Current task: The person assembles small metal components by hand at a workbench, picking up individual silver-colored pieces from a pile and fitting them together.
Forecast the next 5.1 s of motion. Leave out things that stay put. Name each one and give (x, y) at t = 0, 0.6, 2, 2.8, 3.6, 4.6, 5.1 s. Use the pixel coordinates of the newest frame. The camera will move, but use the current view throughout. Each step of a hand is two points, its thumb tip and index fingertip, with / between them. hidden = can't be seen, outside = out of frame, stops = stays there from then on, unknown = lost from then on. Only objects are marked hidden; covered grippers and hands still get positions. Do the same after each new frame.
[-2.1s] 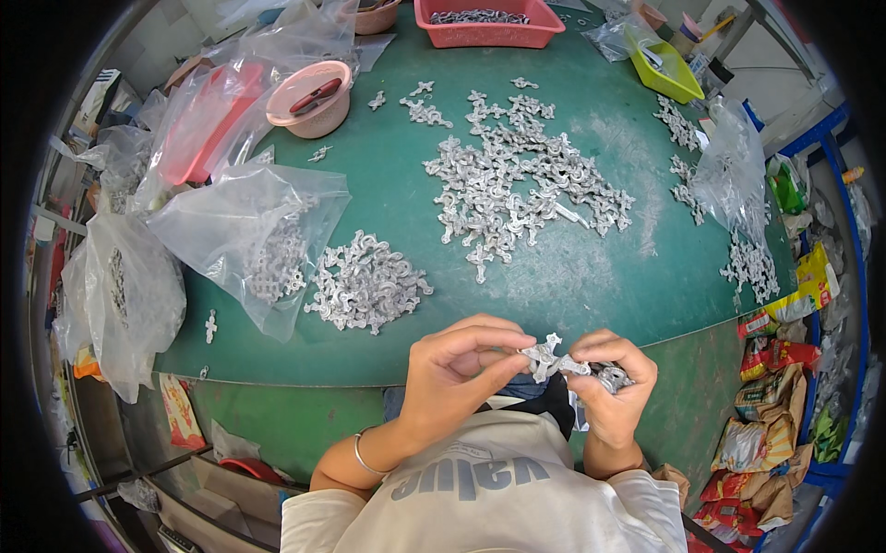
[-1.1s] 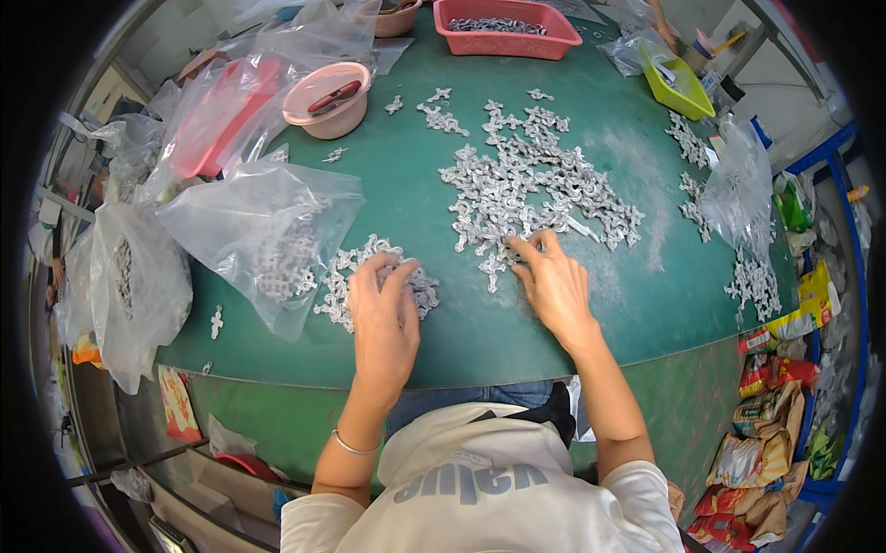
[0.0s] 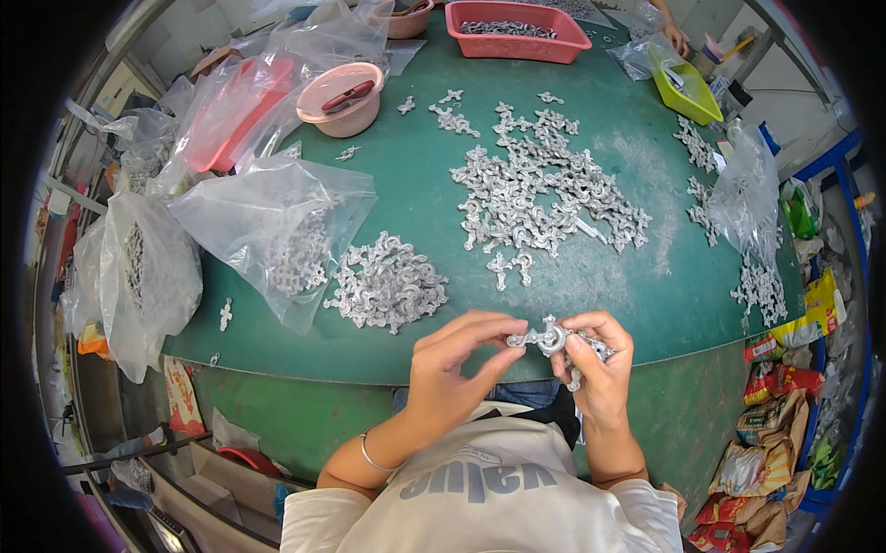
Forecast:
bunch of silver metal pieces: (587, 354) (579, 350) hidden (598, 332) (613, 378) (618, 399) (614, 405)
silver cross-shaped metal piece: (543, 337) (535, 338) (731, 298) stops
silver cross-shaped metal piece: hidden hidden hidden (556, 302) (555, 354) (563, 371) (565, 375)
left hand: (516, 353)/(521, 323) (504, 353)/(504, 339) (510, 350)/(512, 323) (520, 336)/(525, 295) (528, 359)/(535, 328) (534, 373)/(551, 348) (539, 374)/(556, 351)
right hand: (569, 338)/(562, 323) (555, 333)/(548, 328) (577, 278)/(582, 262) (584, 304)/(575, 312) (572, 374)/(580, 348) (573, 399)/(586, 378) (566, 410)/(584, 390)

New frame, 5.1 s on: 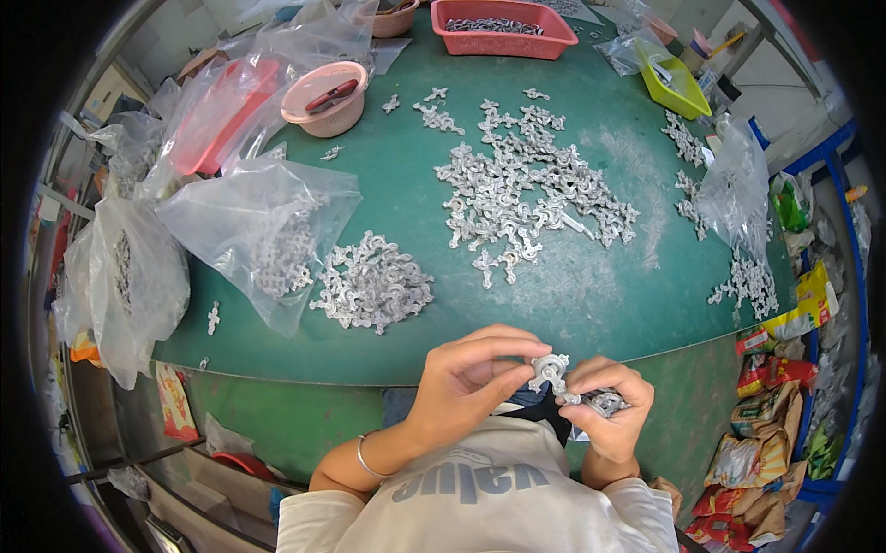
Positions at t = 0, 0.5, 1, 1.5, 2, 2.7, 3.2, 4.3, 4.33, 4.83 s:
bunch of silver metal pieces: (604, 402) (602, 411) (603, 413) (592, 400) (582, 398) (579, 398) (578, 403) stops
left hand: (525, 373)/(542, 349) (530, 377)/(550, 351) (532, 379)/(553, 350) (534, 365)/(533, 363) (527, 341)/(524, 362) (523, 337)/(525, 363) (524, 337)/(525, 362) (525, 352)/(523, 374) (525, 353)/(524, 373) (524, 357)/(532, 366)
right hand: (555, 408)/(572, 388) (553, 425)/(574, 398) (553, 426)/(573, 401) (587, 373)/(583, 373) (591, 348)/(574, 367) (595, 350)/(572, 365) (600, 364)/(571, 372) (594, 361)/(570, 375) (595, 362)/(571, 376) (592, 389)/(576, 381)

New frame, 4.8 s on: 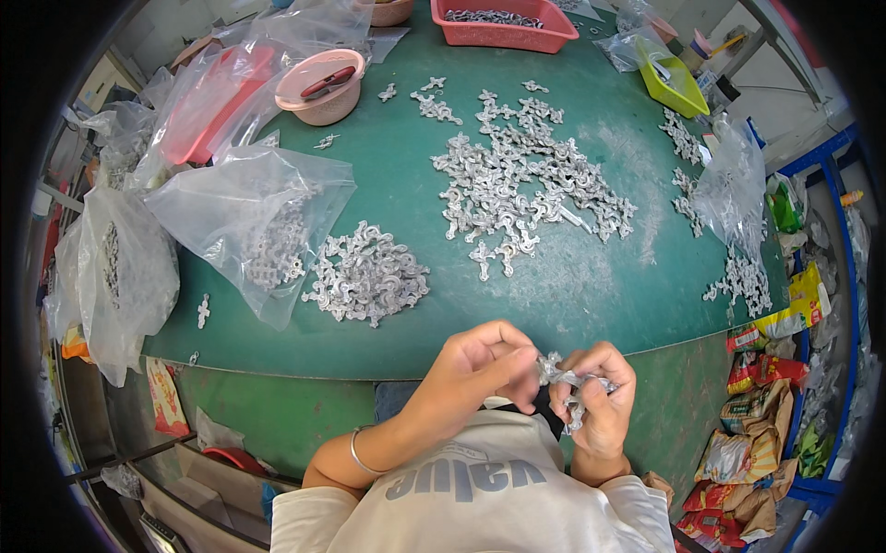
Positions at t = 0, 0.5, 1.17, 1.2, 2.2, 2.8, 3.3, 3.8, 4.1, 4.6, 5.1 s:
bunch of silver metal pieces: (581, 401) (603, 397) (599, 406) (599, 406) (597, 406) (594, 396) (594, 391) stops
left hand: (525, 352)/(534, 360) (525, 374)/(538, 347) (525, 376)/(541, 346) (526, 376)/(541, 346) (528, 376)/(544, 347) (529, 369)/(543, 340) unknown
right hand: (594, 384)/(577, 376) (554, 401)/(574, 377) (549, 416)/(574, 392) (549, 417)/(574, 392) (550, 416)/(575, 394) (553, 402)/(571, 382) (553, 399)/(574, 372) (551, 399)/(570, 373) (549, 396)/(569, 371) (550, 396)/(565, 372) (560, 392)/(569, 377)

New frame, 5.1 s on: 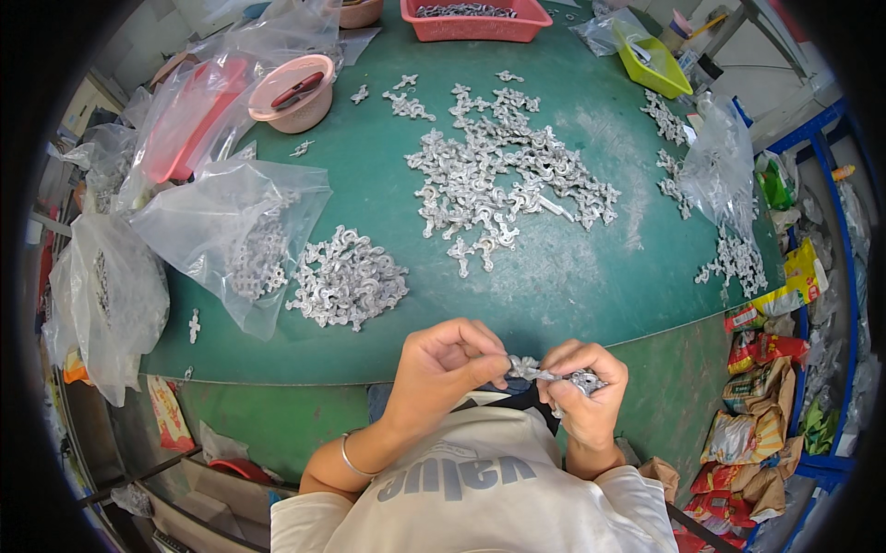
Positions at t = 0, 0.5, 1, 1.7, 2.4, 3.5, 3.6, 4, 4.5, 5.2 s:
bunch of silver metal pieces: (581, 383) (581, 380) (583, 393) (589, 393) (598, 393) (561, 295) (558, 288) (575, 351) (582, 349) (560, 345)
silver cross-shaped metal piece: (529, 369) (531, 362) (532, 362) (527, 362) (535, 369) (476, 314) stops
silver cross-shaped metal piece: (505, 236) (505, 236) (505, 236) (505, 236) (505, 236) (507, 239) (518, 262) (523, 326) (533, 337) (509, 345)
left hand: (501, 363)/(501, 354) (507, 346)/(505, 358) (511, 347)/(522, 351) (501, 371)/(504, 345) (511, 383)/(508, 366) (462, 324)/(469, 303) (469, 324)/(472, 297) (496, 342)/(499, 312) (500, 359)/(501, 328) (501, 359)/(509, 306)
right hand: (543, 388)/(553, 372) (538, 381)/(550, 355) (536, 381)/(546, 359) (537, 391)/(548, 361) (551, 386)/(560, 358) (529, 256)/(534, 247) (536, 274)/(538, 260) (544, 329)/(550, 312) (550, 339)/(557, 315) (521, 341)/(520, 323)

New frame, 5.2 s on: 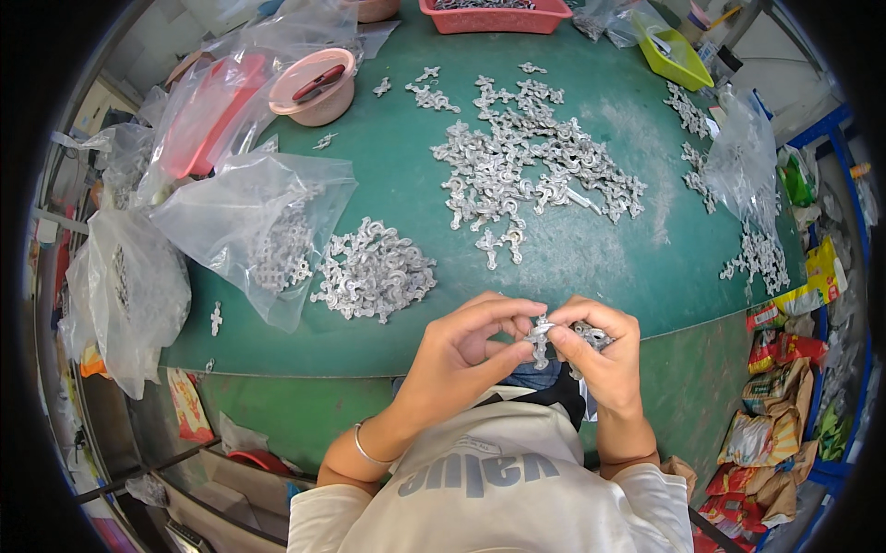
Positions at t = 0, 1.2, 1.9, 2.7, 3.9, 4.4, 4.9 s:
bunch of silver metal pieces: (590, 339) (580, 290) (601, 326) (618, 377) (611, 381) (587, 387) (586, 388)
silver cross-shaped metal piece: (540, 339) (361, 254) hidden hidden hidden hidden hidden
silver cross-shaped metal piece: (514, 241) (514, 241) (543, 296) (559, 347) (551, 357) (544, 358) (542, 358)
left hand: (532, 353)/(540, 298) (377, 262)/(370, 247) (508, 329)/(503, 273) (535, 373)/(542, 324) (531, 370)/(538, 331) (521, 333)/(525, 354) (516, 327)/(526, 350)
right hand: (551, 334)/(550, 316) (548, 285)/(557, 265) (564, 319)/(571, 300) (575, 365)/(584, 340) (570, 371)/(578, 351) (575, 353)/(568, 372) (578, 354)/(561, 371)

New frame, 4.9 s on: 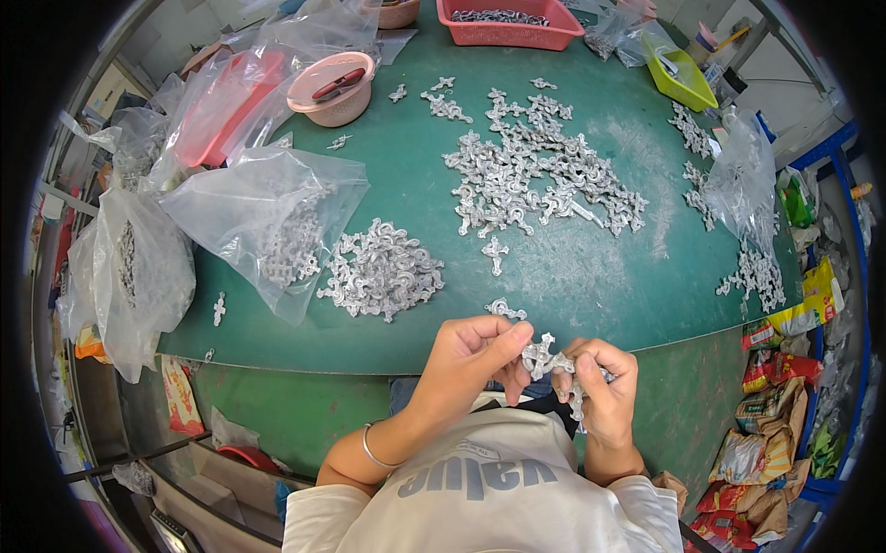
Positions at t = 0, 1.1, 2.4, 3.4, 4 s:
left hand: (520, 327)/(528, 350) (511, 329)/(533, 346) (514, 331)/(532, 352) (507, 323)/(533, 341) (523, 337)/(541, 328)
right hand: (578, 357)/(561, 373) (570, 362)/(558, 377) (570, 365)/(551, 380) (559, 370)/(553, 382) (566, 364)/(557, 373)

